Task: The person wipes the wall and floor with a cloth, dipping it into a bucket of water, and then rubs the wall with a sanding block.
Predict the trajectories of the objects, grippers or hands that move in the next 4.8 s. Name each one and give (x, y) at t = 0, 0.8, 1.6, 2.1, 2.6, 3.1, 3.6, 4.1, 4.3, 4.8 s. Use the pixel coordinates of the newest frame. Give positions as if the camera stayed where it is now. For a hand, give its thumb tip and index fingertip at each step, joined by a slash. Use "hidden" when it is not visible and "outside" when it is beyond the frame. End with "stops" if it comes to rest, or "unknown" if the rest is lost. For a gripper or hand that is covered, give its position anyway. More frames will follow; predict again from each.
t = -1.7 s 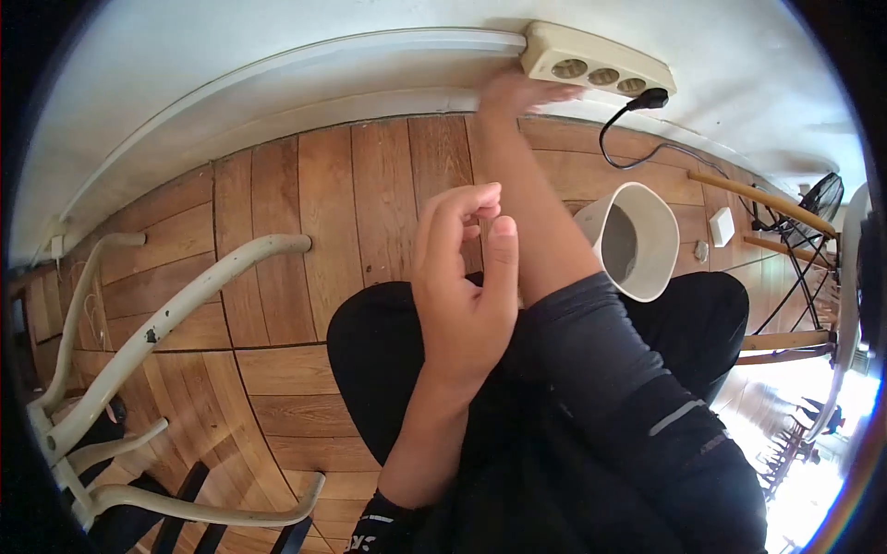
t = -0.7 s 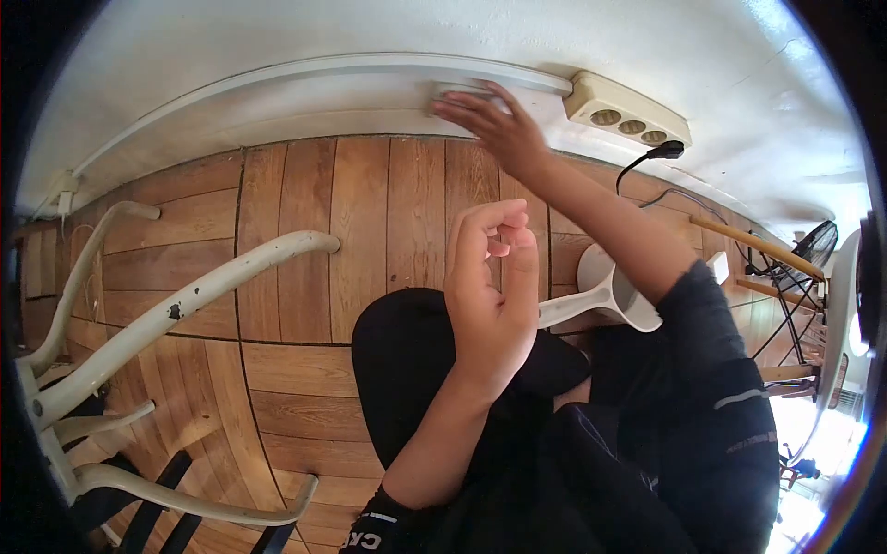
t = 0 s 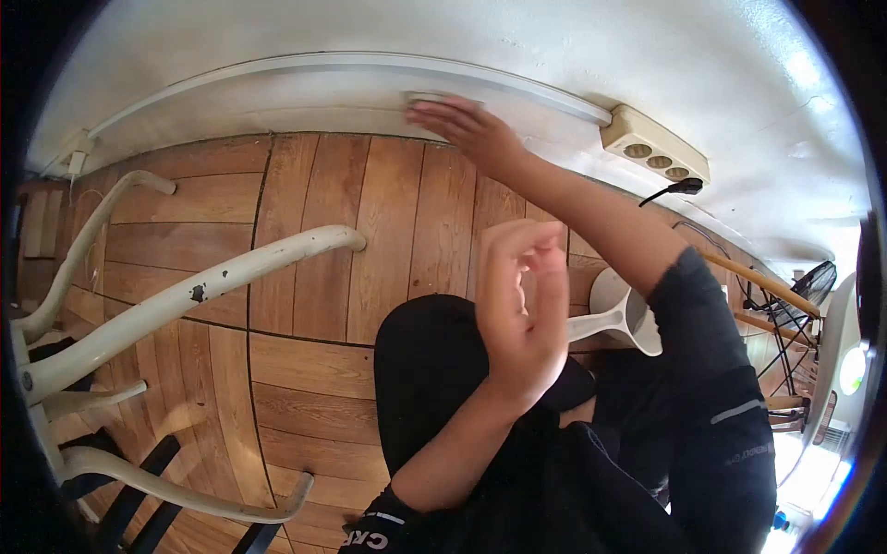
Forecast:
dirty gray-white sponge pad: (432, 101) (578, 139) (298, 82) (527, 138) (296, 115) (427, 116) (432, 163) (291, 152) (306, 151) (377, 158)
left hand: (555, 252)/(556, 225) (531, 256)/(531, 230) (459, 257)/(442, 230) (480, 271)/(465, 244) (453, 263)/(436, 238) (465, 263)/(450, 238) (465, 263)/(451, 235) (435, 270)/(425, 249) (421, 273)/(413, 248) (444, 286)/(435, 259)
right hand: (457, 144)/(414, 112) (551, 183)/(559, 134) (327, 127)/(283, 102) (544, 168)/(505, 144) (327, 140)/(288, 125) (434, 149)/(397, 133) (442, 185)/(433, 151) (299, 183)/(300, 141) (315, 186)/(313, 142) (377, 193)/(382, 147)

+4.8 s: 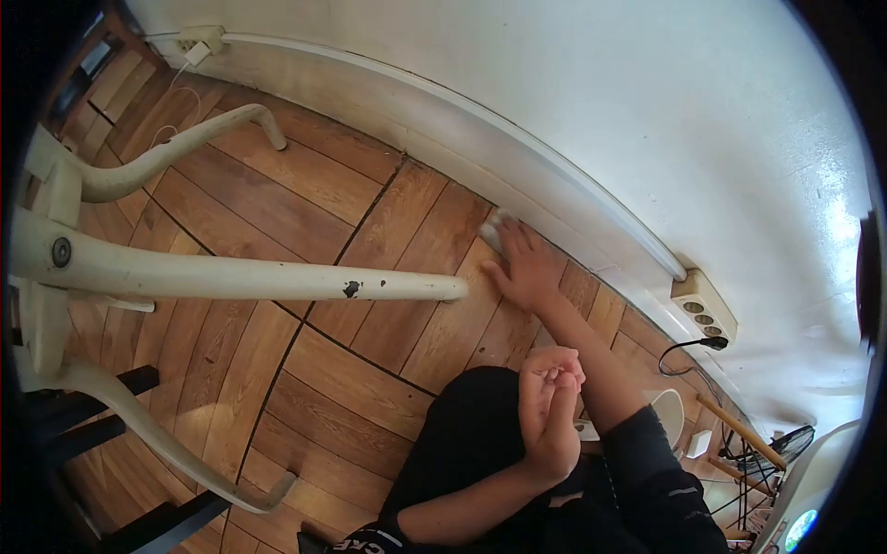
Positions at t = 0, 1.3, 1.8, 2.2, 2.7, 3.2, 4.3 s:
dirty gray-white sponge pad: (496, 230) (418, 182) (421, 184) (400, 171) (450, 199) (442, 198) (576, 278)
left hand: (567, 372)/(571, 351) (512, 368)/(522, 329) (510, 368)/(519, 329) (521, 372)/(527, 332) (529, 377)/(536, 338) (522, 369)/(530, 331) (567, 373)/(578, 338)
right hand: (485, 260)/(503, 222) (410, 213)/(422, 174) (414, 217)/(429, 177) (391, 204)/(408, 165) (438, 239)/(450, 190) (432, 237)/(442, 193) (561, 299)/(567, 265)

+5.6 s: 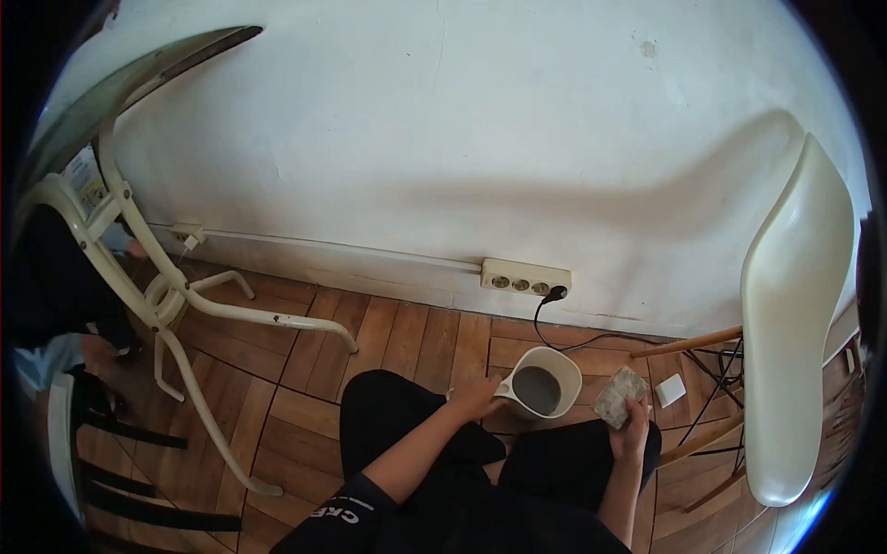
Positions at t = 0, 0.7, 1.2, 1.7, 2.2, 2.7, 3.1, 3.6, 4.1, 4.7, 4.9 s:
dirty gray-white sponge pad: (618, 396) (586, 280) (315, 127) (443, 127) (651, 203) (499, 153) (328, 156) (559, 206) (507, 204) (423, 210) (551, 229)
left hand: (506, 396)/(495, 386) (482, 338)/(474, 323) (469, 313)/(466, 309) (466, 319)/(461, 313) (477, 321)/(471, 316) (488, 318)/(483, 313) (471, 317)/(467, 315) (471, 320)/(467, 316) (484, 317)/(480, 313) (469, 315)/(467, 313) (473, 317)/(471, 316)
right hand: (627, 397)/(629, 378) (594, 283)/(592, 256) (327, 155)/(301, 144) (424, 182)/(407, 137) (624, 231)/(636, 198) (479, 208)/(463, 165) (332, 201)/(310, 170) (544, 249)/(528, 214) (506, 247)/(480, 215) (438, 234)/(413, 220) (551, 256)/(534, 241)

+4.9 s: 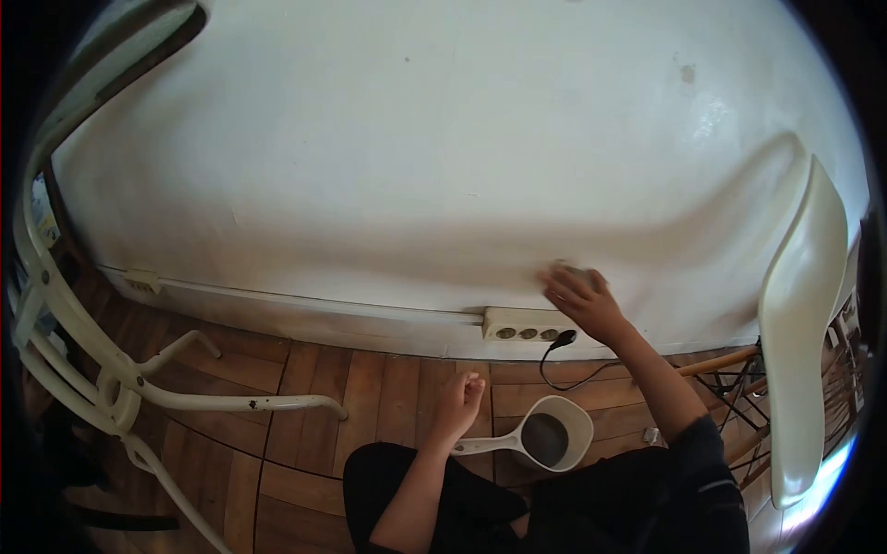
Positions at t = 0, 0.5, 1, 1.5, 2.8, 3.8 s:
dirty gray-white sponge pad: (565, 273) (614, 430) (612, 408) (645, 236) (297, 210) (608, 393)
left hand: (482, 379)/(477, 375) (483, 414)/(475, 408) (493, 421)/(487, 410) (502, 399)/(497, 389) (494, 403)/(489, 391) (497, 401)/(491, 393)
right hand: (566, 303)/(547, 288) (634, 424)/(628, 408) (631, 398)/(621, 378) (659, 241)/(676, 227) (301, 267)/(277, 216) (635, 376)/(615, 358)

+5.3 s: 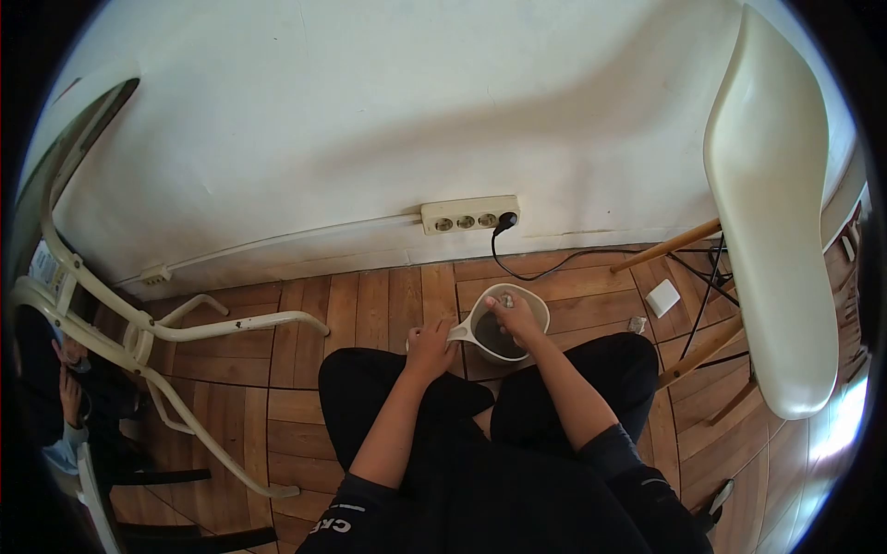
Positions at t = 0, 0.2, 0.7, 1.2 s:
right hand: (485, 295)/(490, 297) (490, 288)/(493, 307) (501, 283)/(502, 309) (504, 282)/(501, 309)

